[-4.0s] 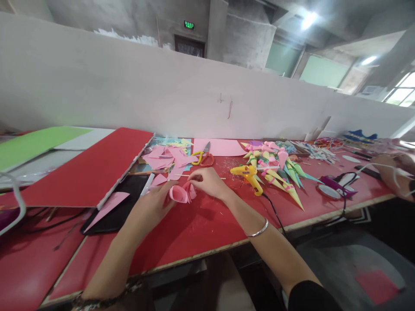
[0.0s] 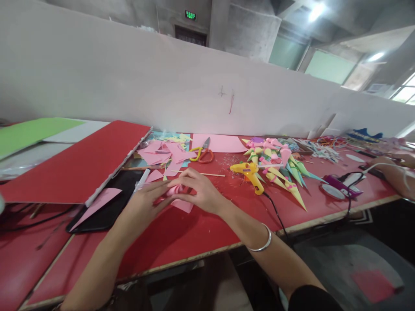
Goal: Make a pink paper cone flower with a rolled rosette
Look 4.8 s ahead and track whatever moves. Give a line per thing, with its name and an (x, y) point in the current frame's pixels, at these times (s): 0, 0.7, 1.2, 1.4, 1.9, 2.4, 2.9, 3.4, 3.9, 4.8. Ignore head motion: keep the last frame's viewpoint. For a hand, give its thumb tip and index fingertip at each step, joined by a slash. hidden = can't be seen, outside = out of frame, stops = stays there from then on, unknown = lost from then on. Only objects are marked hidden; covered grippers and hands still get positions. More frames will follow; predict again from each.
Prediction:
rolled pink paper rosette: (176, 187) (174, 187) (171, 187) (172, 186) (176, 186) (182, 184) (185, 179) (185, 182) (184, 183) (180, 181)
left hand: (178, 195)/(178, 188) (174, 194)/(173, 185) (171, 191)/(173, 186) (170, 190)/(174, 182) (172, 191)/(176, 181) (177, 190)/(177, 181) (180, 189)/(179, 179) (177, 191)/(176, 188) (179, 194)/(180, 183) (175, 190)/(175, 184)
right hand: (171, 197)/(167, 189) (175, 192)/(165, 180) (174, 193)/(161, 184) (171, 198)/(165, 175) (168, 198)/(169, 180) (172, 190)/(173, 180) (176, 184)/(179, 177) (173, 191)/(175, 182) (176, 185)/(181, 180) (175, 185)/(177, 177)

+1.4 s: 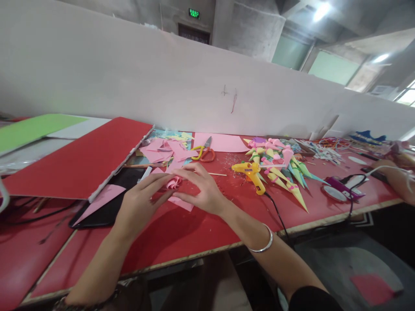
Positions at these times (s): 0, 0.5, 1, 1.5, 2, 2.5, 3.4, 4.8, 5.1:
rolled pink paper rosette: (174, 183) (178, 184) (184, 181) (187, 177) (187, 180) (186, 181) (183, 179) (180, 177) (178, 178)
left hand: (172, 187)/(176, 180) (174, 189)/(178, 179) (179, 188)/(179, 179) (182, 187)/(181, 177) (179, 189)/(178, 186) (181, 192)/(182, 181) (177, 187)/(177, 182) stops
right hand: (173, 195)/(168, 172) (170, 195)/(171, 178) (174, 187)/(175, 177) (178, 181)/(181, 175) (176, 188)/(177, 180) (179, 183)/(183, 178) (178, 183)/(179, 175) (179, 185)/(178, 170) (179, 182)/(175, 170)

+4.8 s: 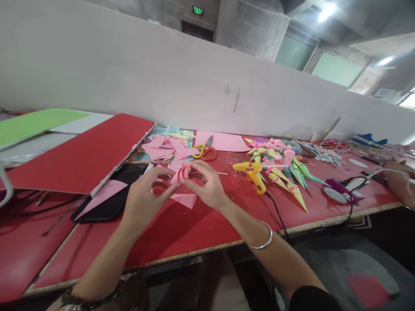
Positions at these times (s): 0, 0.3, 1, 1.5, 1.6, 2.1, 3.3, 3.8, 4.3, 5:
rolled pink paper rosette: (182, 175) (180, 175) (177, 173) (179, 173) (178, 174) (180, 175) (185, 182) (189, 179) (192, 181) (197, 171)
left hand: (181, 182)/(175, 176) (180, 182)/(174, 177) (177, 180)/(175, 172) (176, 178)/(175, 173) (176, 179)/(175, 172) (176, 181)/(178, 173) (179, 185)/(176, 185) (178, 186)/(176, 186) (183, 188)/(178, 186) (186, 203)/(187, 199)
right hand: (181, 182)/(180, 168) (181, 179)/(177, 167) (183, 180)/(173, 163) (184, 176)/(176, 167) (184, 177)/(174, 167) (180, 183)/(173, 169) (175, 188)/(171, 177) (176, 186)/(177, 177) (180, 186)/(178, 180) (191, 169)/(189, 165)

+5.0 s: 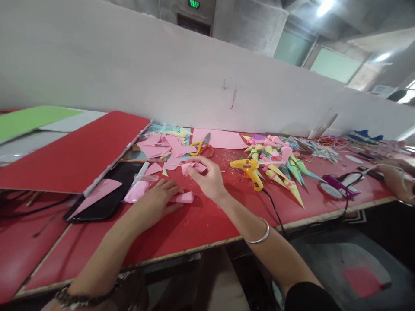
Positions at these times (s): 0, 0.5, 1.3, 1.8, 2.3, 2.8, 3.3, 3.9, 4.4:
rolled pink paper rosette: (193, 168) (192, 167) (184, 175) (186, 177) (180, 182) (182, 183) (183, 184) (179, 185) (180, 186)
pink paper cone: (184, 198) (174, 186) (169, 181) (168, 182) (170, 185) (172, 189) stops
left hand: (183, 202)/(184, 197) (170, 190)/(173, 180) (170, 185)/(167, 182) (170, 187)/(168, 184) unknown
right hand: (187, 167)/(185, 163) (187, 167)/(186, 161) (177, 177)/(175, 173) (177, 179)/(173, 177) (183, 178)/(179, 181) (185, 171)/(177, 171) (186, 171)/(176, 171) (180, 177)/(179, 181) (177, 179)/(189, 184)

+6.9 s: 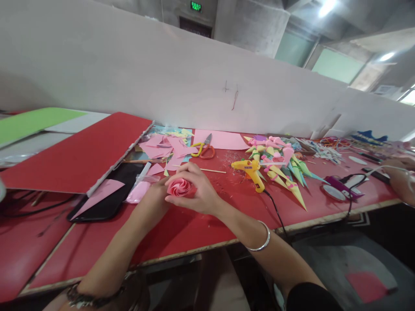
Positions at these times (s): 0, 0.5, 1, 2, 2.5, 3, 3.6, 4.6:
rolled pink paper rosette: (180, 187) (197, 171) (202, 168) (196, 158) (193, 160) (188, 165) (189, 163) (206, 175)
pink paper cone: (175, 194) (192, 188) (191, 183) (189, 178) (187, 176) (182, 178) (184, 179) (205, 192)
left hand: (177, 191)/(182, 197) (189, 200)/(190, 212) (191, 196)/(180, 206) (191, 197)/(189, 211) (185, 191)/(177, 210) (175, 190)/(171, 198) (179, 194)/(176, 201) (92, 204)/(72, 202)
right hand: (163, 201)/(167, 187) (184, 187)/(179, 187) (188, 184)/(184, 181) (185, 181)/(175, 181) (178, 178)/(181, 184) (175, 188)/(172, 187) (177, 183)/(175, 189) (203, 203)/(202, 199)

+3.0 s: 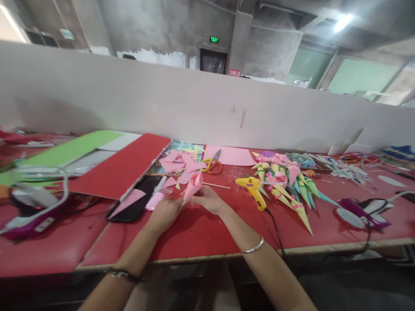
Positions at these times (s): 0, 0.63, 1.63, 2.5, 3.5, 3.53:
rolled pink paper rosette: (196, 180) (198, 178) (212, 189) (209, 189) (193, 201) (192, 201)
pink paper cone: (191, 191) (193, 192) (209, 205) (208, 205) (194, 213) (194, 213)
left hand: (185, 201)/(181, 208) (188, 205)/(185, 211) (123, 208)/(111, 205) unknown
right hand: (184, 200)/(182, 199) (186, 196)/(185, 200) (207, 215)/(207, 211) (206, 215)/(206, 211) (194, 223)/(192, 221) (194, 224)/(192, 223)

